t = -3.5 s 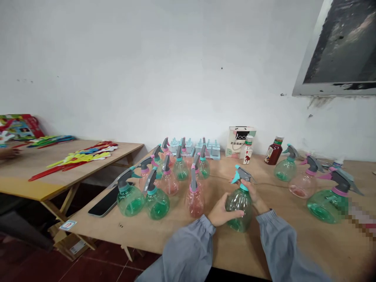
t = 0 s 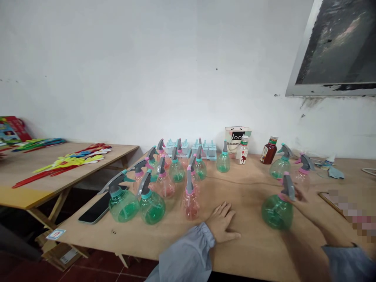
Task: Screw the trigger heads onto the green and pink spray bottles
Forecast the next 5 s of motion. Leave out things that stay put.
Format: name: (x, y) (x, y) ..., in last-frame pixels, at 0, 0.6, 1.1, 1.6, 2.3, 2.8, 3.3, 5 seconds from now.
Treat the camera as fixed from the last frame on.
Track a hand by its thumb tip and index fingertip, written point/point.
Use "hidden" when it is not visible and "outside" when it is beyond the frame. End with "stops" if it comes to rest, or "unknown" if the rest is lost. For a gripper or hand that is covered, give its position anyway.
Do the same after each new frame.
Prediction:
green spray bottle with pink trigger: hidden (246, 202) (247, 203) (245, 201) (224, 179) stops
pink spray bottle with pink trigger: (301, 179) (301, 179) (301, 179) (301, 179) (301, 179) (301, 179) hidden (237, 207)
left hand: (242, 242)/(236, 212) (243, 241)/(236, 211) (244, 242)/(236, 212) (243, 242)/(236, 212) (244, 241)/(236, 212) (242, 243)/(236, 212) (242, 242)/(236, 211) (236, 218)/(230, 203)

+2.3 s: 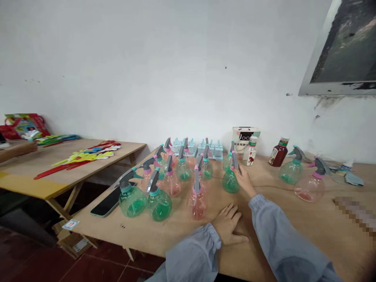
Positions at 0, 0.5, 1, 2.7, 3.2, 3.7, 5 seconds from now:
pink spray bottle with pink trigger: (311, 186) (311, 186) hidden (247, 210) (241, 210) (238, 209) (237, 209)
left hand: (251, 244)/(243, 214) (249, 246)/(243, 214) (249, 246)/(243, 214) (243, 220)/(237, 205) (249, 227)/(237, 200) (250, 230)/(236, 200) (246, 225)/(235, 198)
right hand: (232, 167)/(231, 163) (317, 168)/(350, 175) unknown

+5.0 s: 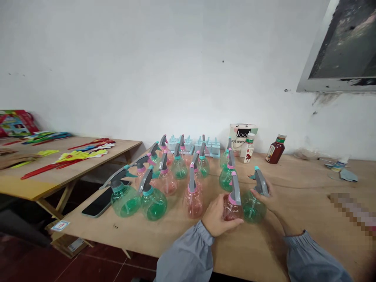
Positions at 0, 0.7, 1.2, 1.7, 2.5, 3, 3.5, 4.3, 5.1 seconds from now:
pink spray bottle with pink trigger: (233, 208) (231, 207) (231, 207) (232, 208) (246, 218) (245, 220) (245, 226) (253, 205) (301, 186)
green spray bottle with teal trigger: hidden (254, 201) (272, 183) (286, 169) stops
left hand: (242, 223)/(231, 195) (242, 223)/(231, 195) (241, 224)/(230, 195) (241, 224)/(231, 196) (214, 211)/(213, 202) (202, 198)/(182, 184) (199, 198)/(185, 185) stops

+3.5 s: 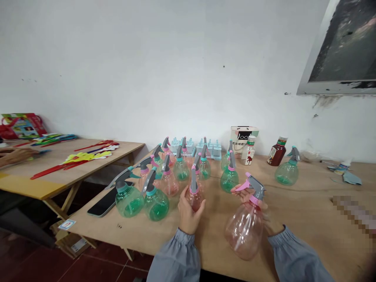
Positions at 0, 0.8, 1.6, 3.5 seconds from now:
green spray bottle with pink trigger: (229, 179) (229, 179) (229, 179) (240, 211)
pink spray bottle with pink trigger: (246, 226) (254, 207) (302, 189) (304, 189)
right hand: (253, 197)/(241, 194) (267, 187)/(264, 183) (307, 174)/(310, 176) (243, 182)/(237, 177)

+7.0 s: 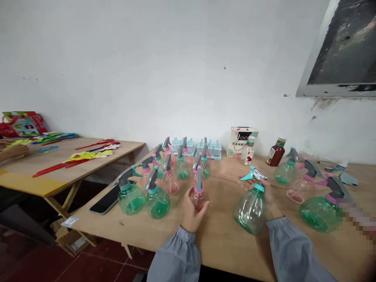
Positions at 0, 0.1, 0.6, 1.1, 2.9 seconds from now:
pink spray bottle with pink trigger: (199, 197) (199, 198) (198, 198) (198, 197) (228, 212)
green spray bottle with teal trigger: hidden (256, 211) (249, 212) (247, 210) (350, 244)
left hand: (205, 200)/(193, 187) (205, 201)/(193, 187) (205, 201)/(193, 187) (205, 201)/(193, 187) (233, 223)/(223, 197)

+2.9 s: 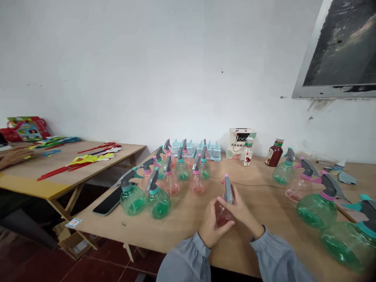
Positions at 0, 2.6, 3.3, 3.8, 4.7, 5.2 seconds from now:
pink spray bottle with pink trigger: (225, 210) (262, 169) stops
pink spray bottle with pink trigger: (197, 183) (203, 185) (220, 189) (238, 203) (244, 207) (245, 208)
green spray bottle with teal collar: (204, 168) (204, 168) (204, 168) (203, 165) (205, 179) (206, 181)
left hand: (231, 222)/(221, 197) (209, 186)/(204, 176) (226, 203)/(219, 181) (208, 167)/(197, 156) (210, 183)/(201, 172) (211, 183)/(201, 172)
right hand: (218, 198)/(222, 180) (266, 156)/(266, 159) (217, 185)/(222, 169) (242, 176)/(231, 177) (249, 176)/(234, 173) (249, 175)/(235, 173)

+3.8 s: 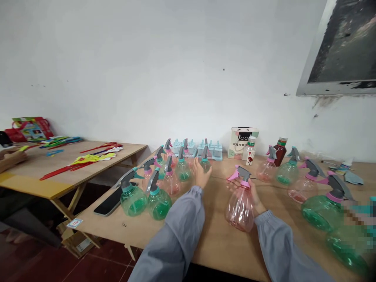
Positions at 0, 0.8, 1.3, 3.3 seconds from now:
pink spray bottle with pink trigger: (241, 205) (247, 209) (249, 210) (280, 190)
green spray bottle with teal collar: (204, 165) (207, 180) (208, 181) (215, 187)
left hand: (210, 167)/(199, 157) (212, 184)/(203, 172) (213, 184)/(203, 172) (218, 189)/(210, 176)
right hand: (245, 177)/(233, 178) (252, 177)/(237, 174) (252, 176)/(237, 173) (250, 179)/(255, 170)

